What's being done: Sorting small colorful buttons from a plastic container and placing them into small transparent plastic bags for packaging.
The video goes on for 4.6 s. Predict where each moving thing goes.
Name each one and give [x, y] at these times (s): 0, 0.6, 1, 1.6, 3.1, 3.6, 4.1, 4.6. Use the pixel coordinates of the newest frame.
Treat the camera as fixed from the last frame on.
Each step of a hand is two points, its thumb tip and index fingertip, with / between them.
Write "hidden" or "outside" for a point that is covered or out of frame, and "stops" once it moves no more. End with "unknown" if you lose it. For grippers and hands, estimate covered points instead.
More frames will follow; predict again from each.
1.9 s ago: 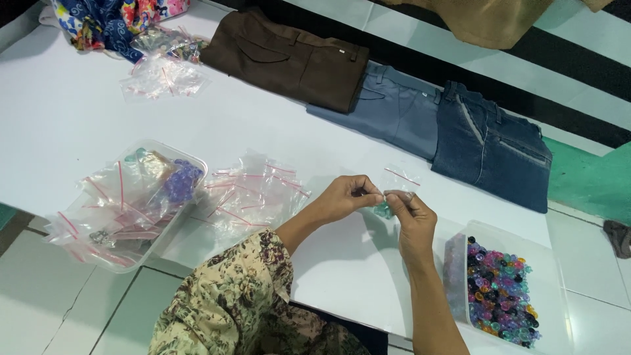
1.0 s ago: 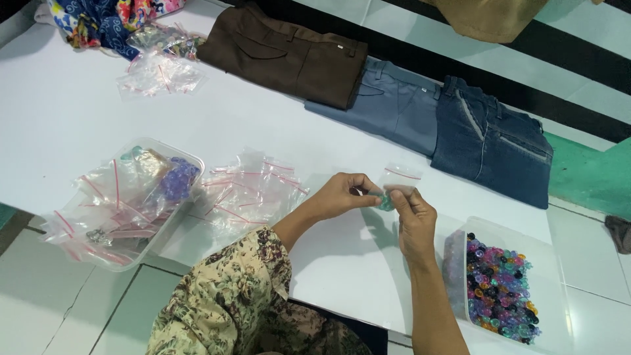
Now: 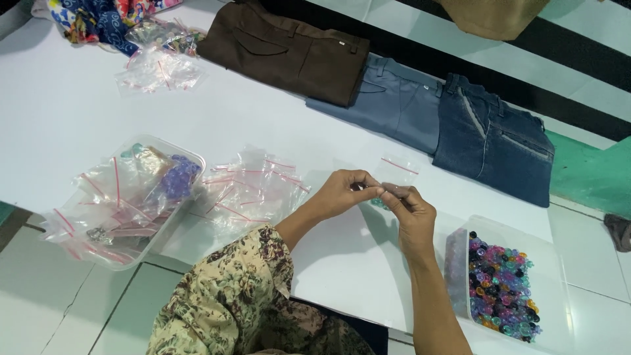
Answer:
small zip bag of teal buttons: [392, 184] [394, 194] [392, 197] [376, 197] [166, 158] stops
left hand: [382, 193]/[381, 191] [384, 202]/[381, 202] [384, 193]/[385, 190] [370, 192]/[374, 190] [249, 214]/[226, 162] [462, 256]/[485, 266] [465, 250]/[469, 252] [477, 246]/[477, 251]
right hand: [382, 192]/[383, 192] [397, 188]/[398, 186] [399, 191]/[401, 187] [383, 196]/[385, 191] [283, 197]/[263, 168] [529, 291]/[514, 270] [501, 287]/[490, 280] [487, 286]/[490, 285]

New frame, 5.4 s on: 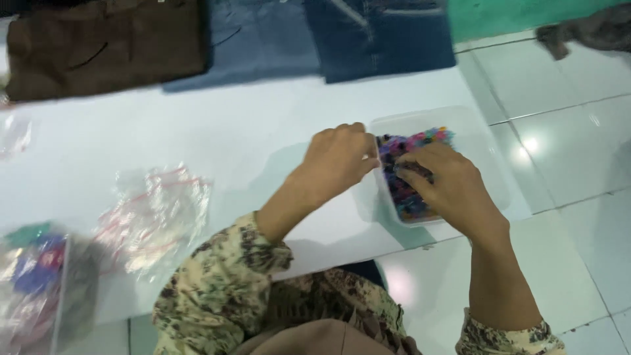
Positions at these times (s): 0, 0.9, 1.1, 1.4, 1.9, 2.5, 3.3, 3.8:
purple button: hidden hidden hidden hidden hidden [339, 196] [297, 202] [297, 202]
purple button: hidden hidden hidden hidden hidden hidden [389, 186] [375, 181]
left hand: [373, 161]/[368, 157] [361, 159]/[363, 153] [384, 141]/[389, 146] [386, 147]/[390, 154] [397, 158]/[398, 157] [332, 194]/[332, 194] [385, 182]/[385, 178] [371, 178]/[372, 174]
right hand: [405, 172]/[400, 161] [387, 166]/[382, 158] [422, 144]/[413, 138] [410, 147]/[405, 145] [419, 174]/[417, 175] [373, 223]/[362, 214] [402, 157]/[398, 151] [395, 158]/[397, 154]

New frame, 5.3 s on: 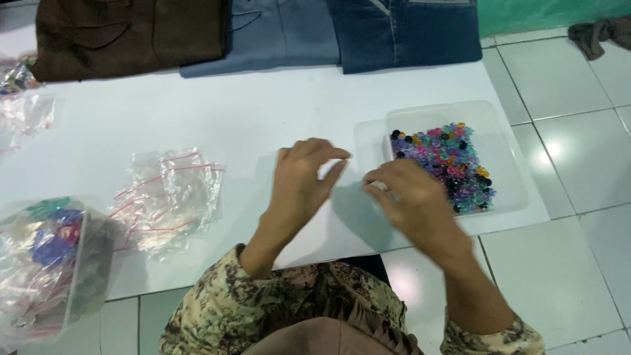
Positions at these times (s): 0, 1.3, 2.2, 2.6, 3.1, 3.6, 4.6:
left hand: [342, 164]/[347, 155] [417, 169]/[415, 165] [307, 210]/[303, 210] [312, 201]/[309, 191] [409, 155]/[418, 168] [416, 141]/[416, 148] [398, 129]/[396, 121]
right hand: [367, 188]/[364, 179] [431, 171]/[427, 163] [321, 214]/[324, 205] [330, 224]/[331, 207] [455, 162]/[443, 155] [452, 170]/[444, 171] [447, 157]/[443, 151]

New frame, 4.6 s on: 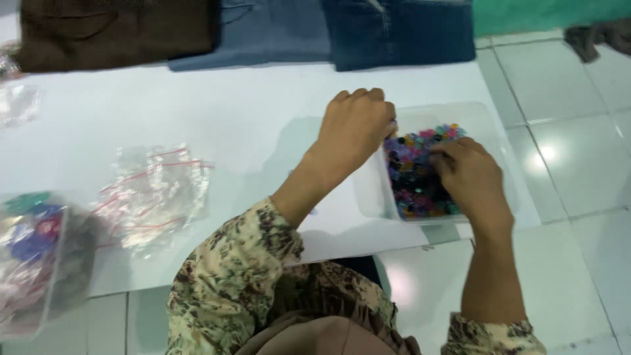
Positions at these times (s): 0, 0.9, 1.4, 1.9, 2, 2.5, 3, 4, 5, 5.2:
purple button: [393, 124] [290, 159] stops
purple button: hidden hidden hidden hidden hidden hidden hidden hidden [334, 138] [290, 144]
purple button: hidden hidden hidden hidden hidden hidden hidden [427, 131] [357, 129] [311, 137]
left hand: [386, 129]/[384, 120] [285, 165]/[284, 155] [301, 157]/[297, 145] [419, 141]/[417, 146] [417, 139]/[416, 143] [411, 132]/[412, 142] [410, 134]/[411, 144] [401, 143]/[400, 144] [321, 153]/[320, 137] [279, 155]/[278, 145]
right hand: [434, 158]/[432, 152] [299, 159]/[295, 150] [313, 178]/[304, 167] [442, 143]/[436, 137] [448, 149]/[437, 143] [440, 159]/[439, 153] [445, 163]/[442, 158] [416, 143]/[419, 132] [341, 141]/[342, 126] [297, 149]/[295, 138]

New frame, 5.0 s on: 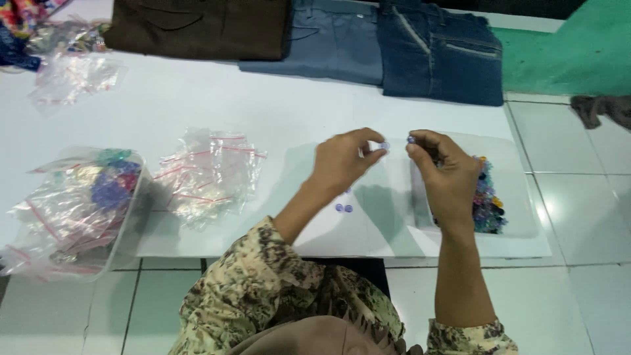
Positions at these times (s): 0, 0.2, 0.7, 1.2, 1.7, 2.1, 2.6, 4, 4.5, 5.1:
purple button: [385, 146] [338, 147] [335, 152] stops
purple button: [411, 140] [362, 143] [347, 153] stops
purple button: hidden hidden hidden hidden hidden hidden hidden hidden [368, 219] [348, 221]
left hand: [380, 154]/[381, 141] [335, 152]/[335, 144] [333, 154]/[333, 147] [355, 142]/[358, 137] [448, 169]/[447, 175] [441, 168]/[440, 174] [439, 168]/[437, 174] [451, 171]/[451, 162] [338, 221]/[334, 212] [343, 231]/[332, 217]
right hand: [409, 143]/[412, 131] [360, 148]/[361, 137] [348, 155]/[346, 146] [371, 159]/[367, 148] [470, 177]/[466, 170] [467, 189]/[465, 187] [479, 177]/[474, 172] [478, 168]/[483, 165] [373, 225]/[372, 215] [354, 222]/[352, 212]

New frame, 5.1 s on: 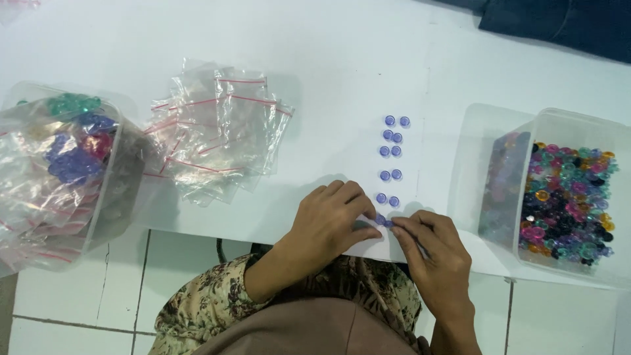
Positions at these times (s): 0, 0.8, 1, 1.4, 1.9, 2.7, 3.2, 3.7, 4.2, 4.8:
purple button: [404, 121] [404, 121] [404, 121] [404, 121] [404, 121] [404, 121] [420, 112] [442, 98] [408, 119] [411, 124]
small clear zip bag: hidden hidden hidden hidden [229, 177] [366, 73] [372, 75] [388, 100] [393, 121] [399, 125]
left hand: [380, 234]/[369, 215] [374, 219]/[364, 212] [334, 216]/[325, 209] [223, 189]/[209, 177] [212, 198]/[208, 187] [379, 62]/[383, 58] [378, 87]/[372, 84] [401, 111]/[393, 103] [406, 131]/[405, 115] [405, 139]/[405, 123]
right hand: [398, 230]/[397, 215] [401, 219]/[398, 208] [367, 208]/[363, 197] [257, 181]/[256, 148] [253, 186]/[257, 178] [408, 124]/[400, 113] [400, 120]/[390, 111] [451, 102]/[449, 91] [426, 126]/[412, 120] [420, 128]/[414, 115]

